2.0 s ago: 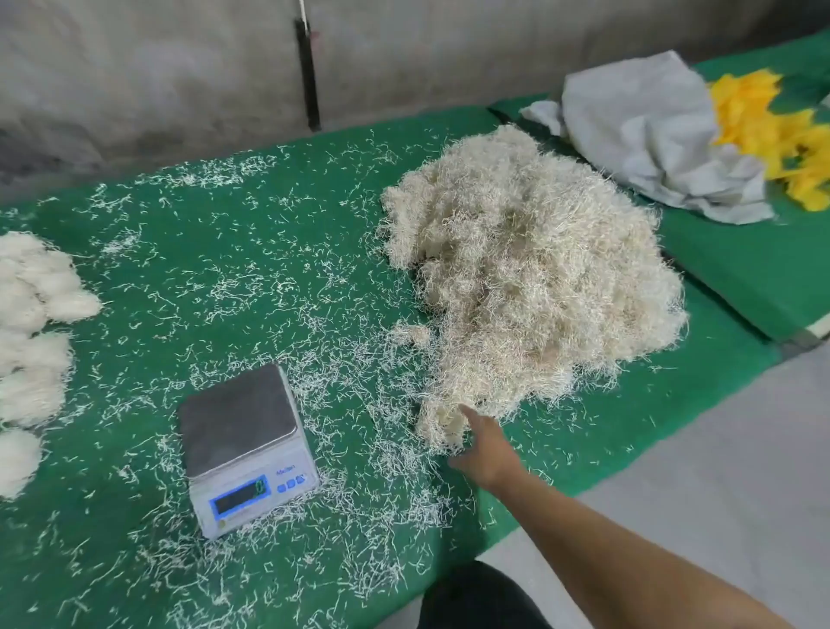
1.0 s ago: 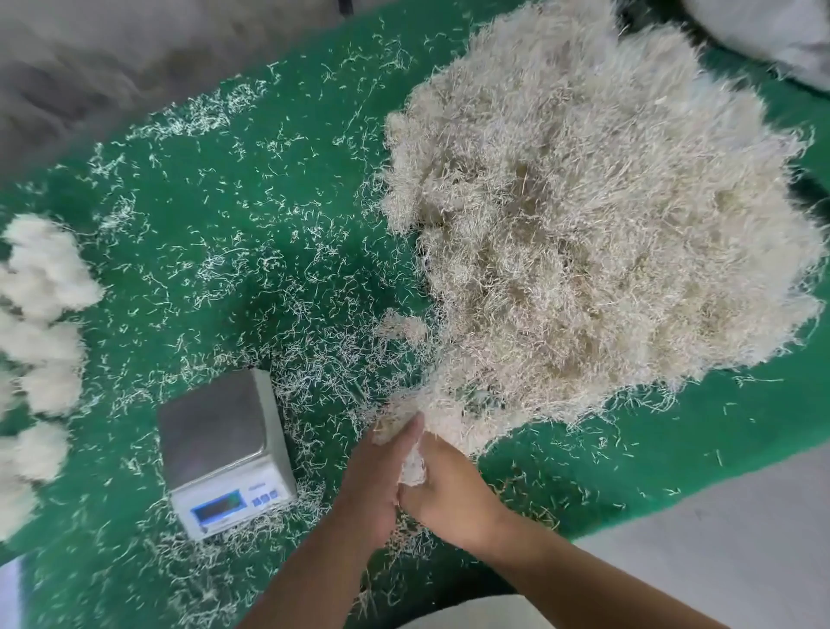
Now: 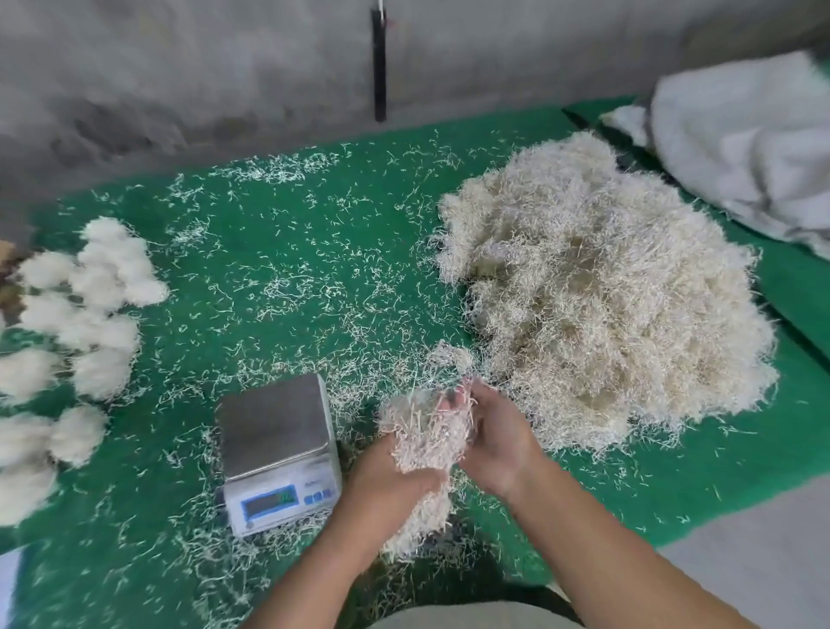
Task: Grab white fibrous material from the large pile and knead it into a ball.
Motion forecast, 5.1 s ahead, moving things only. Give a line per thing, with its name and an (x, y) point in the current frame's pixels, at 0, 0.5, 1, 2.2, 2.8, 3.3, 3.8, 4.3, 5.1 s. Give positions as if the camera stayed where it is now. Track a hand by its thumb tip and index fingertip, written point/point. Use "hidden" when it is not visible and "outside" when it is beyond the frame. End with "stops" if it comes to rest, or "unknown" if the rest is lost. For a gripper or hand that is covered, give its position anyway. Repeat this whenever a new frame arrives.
white fiber ball: (425, 441) (368, 482) (358, 463) (432, 441) (447, 418) (367, 423) (410, 430) (359, 451) (389, 472)
left hand: (451, 463)/(396, 416) (372, 473)/(360, 469) (346, 447)/(346, 446) (399, 402)/(418, 390) (452, 401)/(436, 360) (343, 359)/(379, 380) (376, 395)/(386, 354) (346, 399)/(398, 411) (398, 504)/(372, 437)
right hand: (471, 381)/(439, 400) (553, 381)/(530, 404) (483, 384)/(510, 374) (439, 441)/(396, 433) (446, 354)/(425, 386) (367, 386)/(392, 343) (408, 362)/(343, 387) (347, 397)/(361, 447) (409, 472)/(402, 499)

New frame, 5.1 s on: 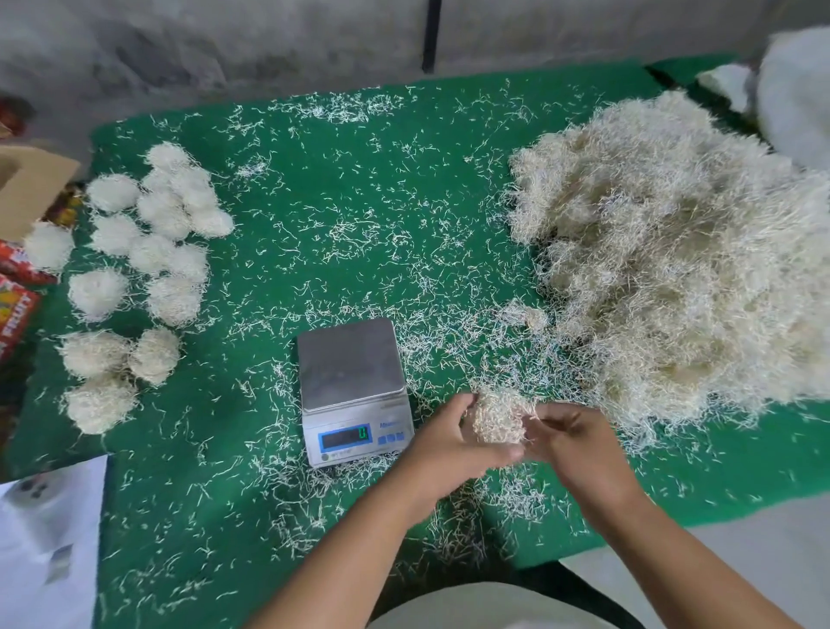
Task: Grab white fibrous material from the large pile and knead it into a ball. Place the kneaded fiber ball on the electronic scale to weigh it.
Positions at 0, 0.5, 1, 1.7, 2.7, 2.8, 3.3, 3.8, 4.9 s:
white fiber ball: (499, 416) (345, 361) stops
small tuft of white fibers: hidden hidden hidden hidden hidden hidden hidden (610, 400) (587, 398)
left hand: (526, 446)/(476, 382) (349, 363)/(334, 363) (300, 372)/(287, 376) (246, 438)/(254, 435) (324, 405)/(332, 406) (347, 408)/(354, 411) (485, 434)/(494, 432) (597, 421)/(588, 424) (572, 429)/(555, 447)
right hand: (522, 418)/(523, 442) (530, 450)/(522, 454) (524, 450)/(516, 455) (501, 442)/(492, 443) (557, 449)/(551, 442) (582, 448)/(576, 423) (618, 433)/(605, 419) (625, 429)/(605, 408) (615, 364)/(607, 371)

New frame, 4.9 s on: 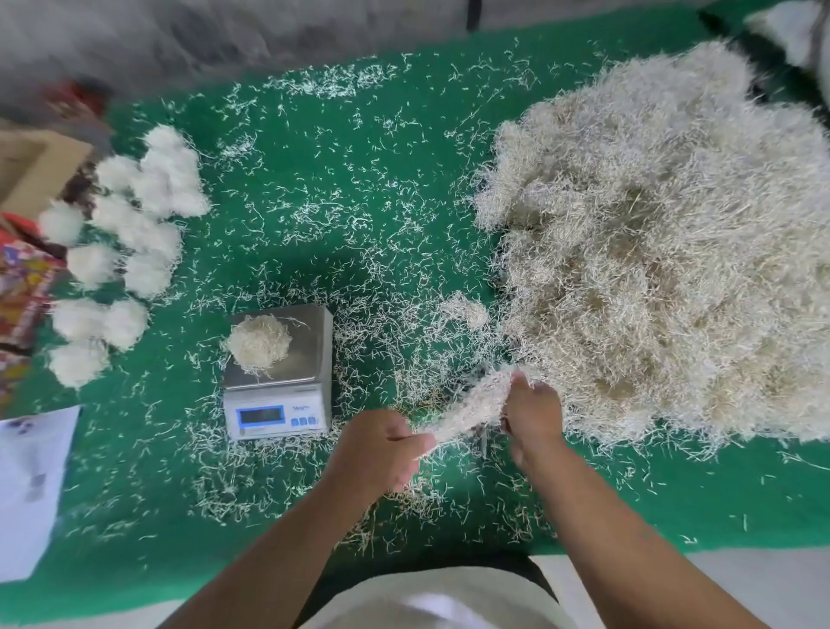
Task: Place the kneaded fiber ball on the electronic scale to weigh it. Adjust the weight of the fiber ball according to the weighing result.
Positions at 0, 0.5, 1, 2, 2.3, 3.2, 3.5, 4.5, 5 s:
white fiber ball: (258, 342) (258, 342) (258, 342) (258, 342) (258, 342) (271, 339) (279, 334) (188, 375) (204, 378)
small tuft of white fibers: (469, 407) (270, 451) hidden hidden hidden hidden hidden hidden hidden
left hand: (426, 439)/(405, 455) (255, 457)/(254, 463) (211, 328)/(209, 326) (169, 367)/(174, 369) (214, 338)/(199, 297) (287, 358)/(289, 335) (286, 339)/(286, 334) (190, 333)/(259, 320) (155, 353)/(213, 349)
right hand: (518, 372)/(522, 378) (523, 435)/(529, 448) (522, 479)/(523, 472) (486, 495)/(500, 488) (489, 510)/(498, 503) (504, 572)/(516, 570) (497, 568)/(510, 568) (144, 376)/(198, 318) (256, 321)/(233, 346)

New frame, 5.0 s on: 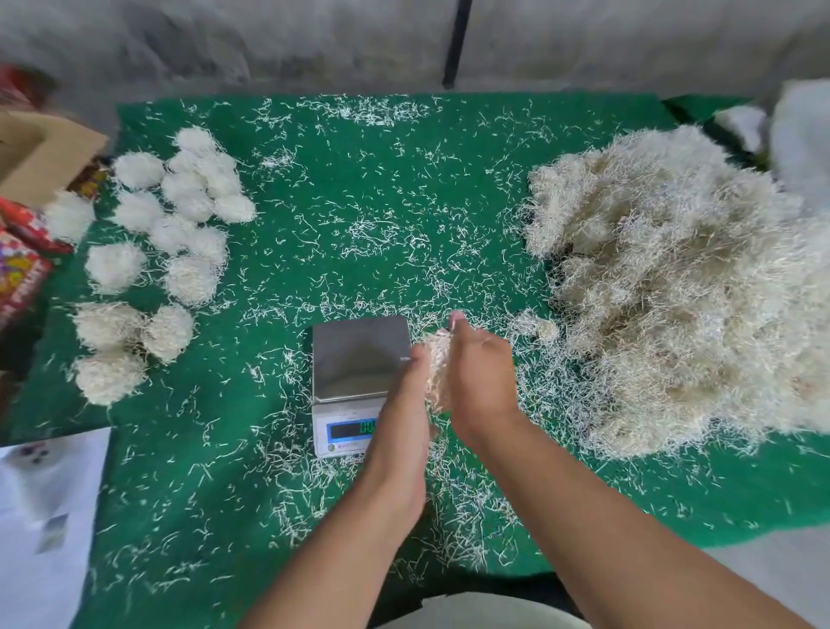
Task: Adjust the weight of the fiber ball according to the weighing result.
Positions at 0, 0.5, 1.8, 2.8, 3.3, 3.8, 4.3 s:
white fiber ball: (438, 370) (407, 418) (408, 408) (345, 337) (356, 353) stops
left hand: (415, 339)/(439, 341) (421, 388)/(411, 345) (372, 370)/(385, 346) (350, 363)/(340, 324) (304, 377)/(298, 350) (272, 401)/(278, 383) (304, 382)/(289, 366)
right hand: (453, 318)/(434, 342) (394, 339)/(359, 363) (413, 337)/(386, 367) (437, 424)/(442, 416) (456, 418)/(456, 420) (445, 421)/(443, 421) (460, 434)/(455, 435)

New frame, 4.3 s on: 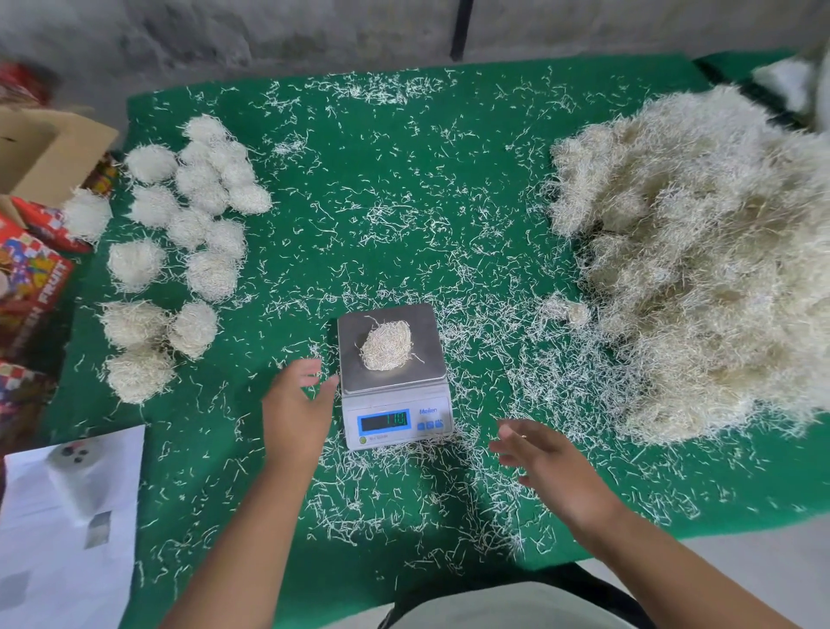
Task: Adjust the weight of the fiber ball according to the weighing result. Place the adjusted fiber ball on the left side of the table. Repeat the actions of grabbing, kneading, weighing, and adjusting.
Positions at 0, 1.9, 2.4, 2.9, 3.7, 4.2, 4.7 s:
white fiber ball: (386, 345) hidden hidden (263, 224) stops
white fiber ball: hidden hidden hidden hidden hidden (682, 414) (620, 411)

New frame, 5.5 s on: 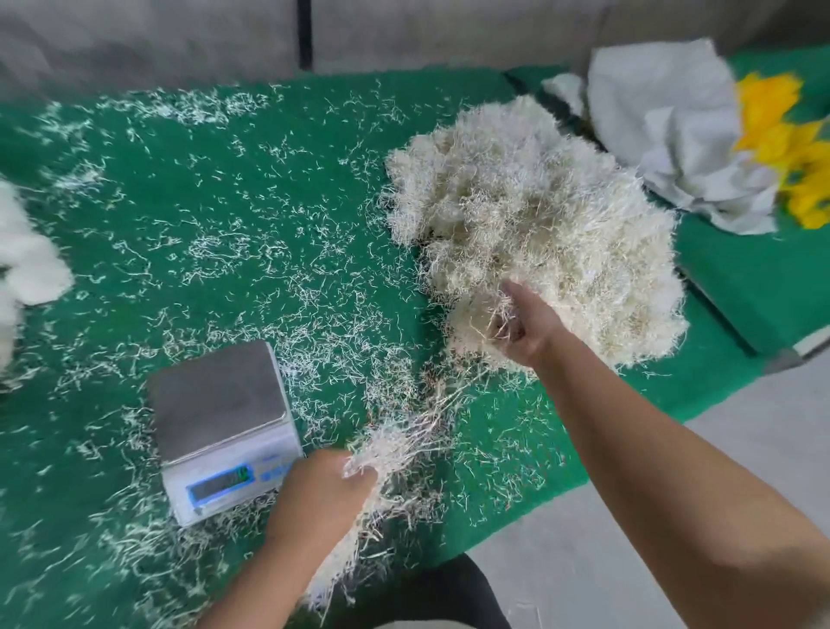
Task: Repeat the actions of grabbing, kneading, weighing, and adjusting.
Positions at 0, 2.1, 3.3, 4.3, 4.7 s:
white fiber ball: (367, 482) (325, 430) (315, 452) (340, 450) (203, 389)
left hand: (371, 462)/(360, 471) (295, 340)/(298, 390) (309, 393)/(346, 414) (329, 481)/(336, 420) (183, 414)/(179, 376)
right hand: (497, 280)/(500, 302) (363, 424)/(320, 460) (304, 424)/(312, 382) (385, 394)/(322, 436) (407, 442)/(392, 462)

